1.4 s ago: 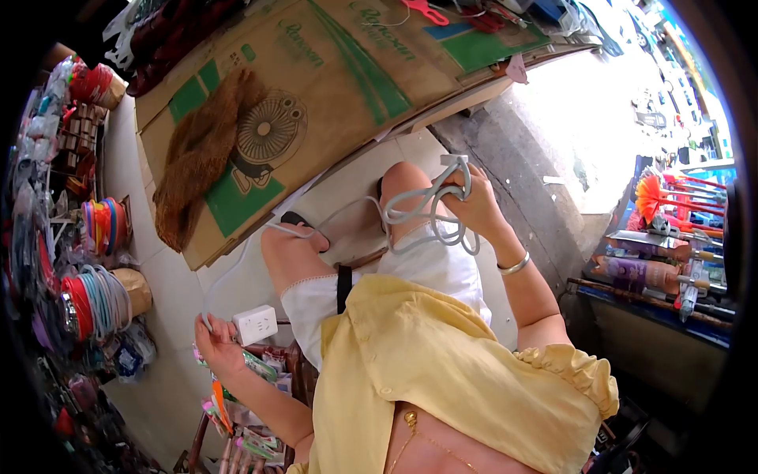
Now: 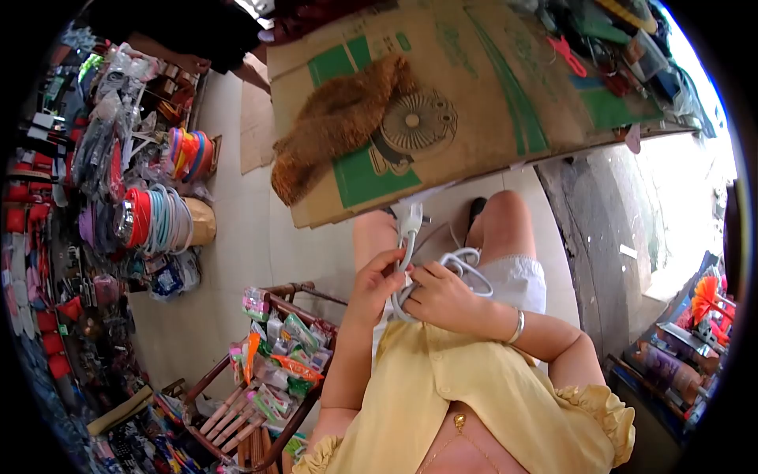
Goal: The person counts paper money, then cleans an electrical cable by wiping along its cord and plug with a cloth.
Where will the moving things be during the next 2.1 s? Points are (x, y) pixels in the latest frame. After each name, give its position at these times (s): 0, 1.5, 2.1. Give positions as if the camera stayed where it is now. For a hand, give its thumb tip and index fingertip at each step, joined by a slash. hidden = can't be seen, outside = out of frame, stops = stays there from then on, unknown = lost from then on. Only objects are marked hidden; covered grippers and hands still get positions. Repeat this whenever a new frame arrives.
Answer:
white power strip with grey cable and plug: (429, 263) (327, 305) (95, 199)
brown cloth: (338, 121) (333, 129) (547, 95)
left hand: (399, 276)/(403, 251) (283, 331)/(288, 282) (21, 259)/(28, 208)
right hand: (419, 307)/(421, 302) (338, 127)/(335, 113) (560, 55)/(545, 36)

